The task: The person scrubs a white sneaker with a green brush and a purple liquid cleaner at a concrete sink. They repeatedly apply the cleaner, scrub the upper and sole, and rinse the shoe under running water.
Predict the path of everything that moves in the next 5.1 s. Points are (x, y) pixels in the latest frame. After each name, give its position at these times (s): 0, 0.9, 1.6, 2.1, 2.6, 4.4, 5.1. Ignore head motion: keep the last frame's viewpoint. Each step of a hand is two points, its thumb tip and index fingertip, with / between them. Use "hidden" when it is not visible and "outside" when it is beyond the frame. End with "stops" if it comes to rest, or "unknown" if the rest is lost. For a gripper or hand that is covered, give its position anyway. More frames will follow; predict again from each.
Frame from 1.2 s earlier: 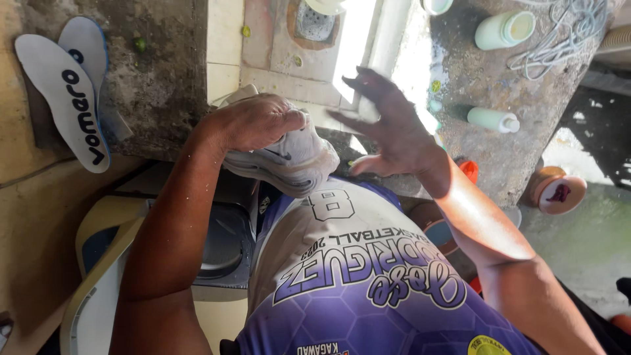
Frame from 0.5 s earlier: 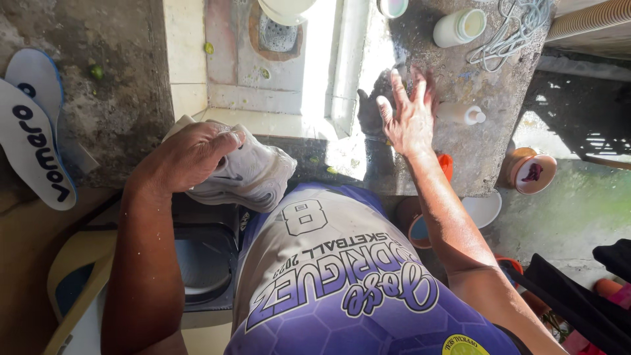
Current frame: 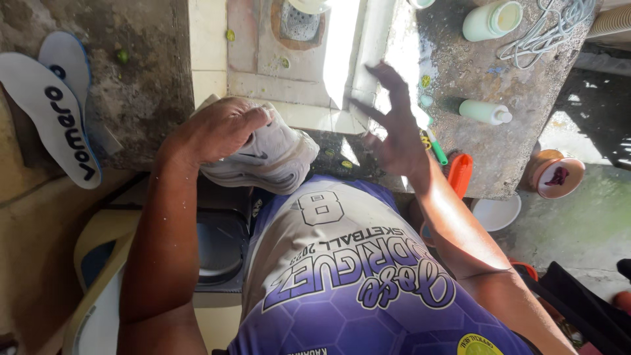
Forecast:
white sneaker: (264, 153) (240, 143) (139, 87) (146, 114) stops
left hand: (265, 111)/(254, 134) (239, 118)/(232, 126) (175, 165)/(161, 155) (273, 149)/(266, 131) outside outside unknown
right hand: (363, 136)/(351, 99) (291, 187)/(264, 135) (322, 25)/outside unknown

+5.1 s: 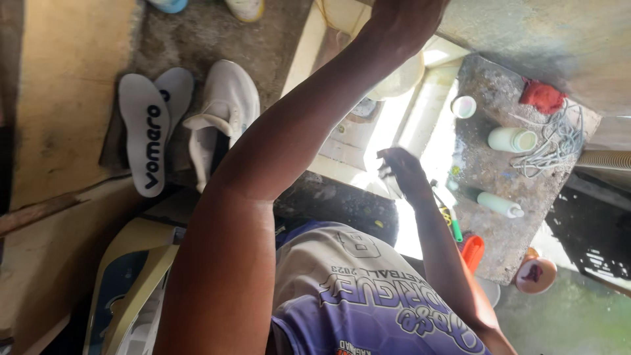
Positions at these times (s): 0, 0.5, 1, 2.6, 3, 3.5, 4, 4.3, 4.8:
green-handled brush: (449, 215) (449, 215) (449, 215) (449, 215) (449, 215) (467, 201) (443, 197) (486, 177) (523, 237)
beige washing machine lid: (143, 296) (143, 296) (150, 344) (215, 286) stops
right hand: (387, 153)/(379, 154) (361, 178)/(365, 167) (347, 174)/(350, 170) (378, 169)/(384, 164) (426, 192)/(426, 188) (465, 207)/(465, 196) (447, 189)/(452, 188) (492, 188)/(500, 172) (522, 239)/(531, 237)

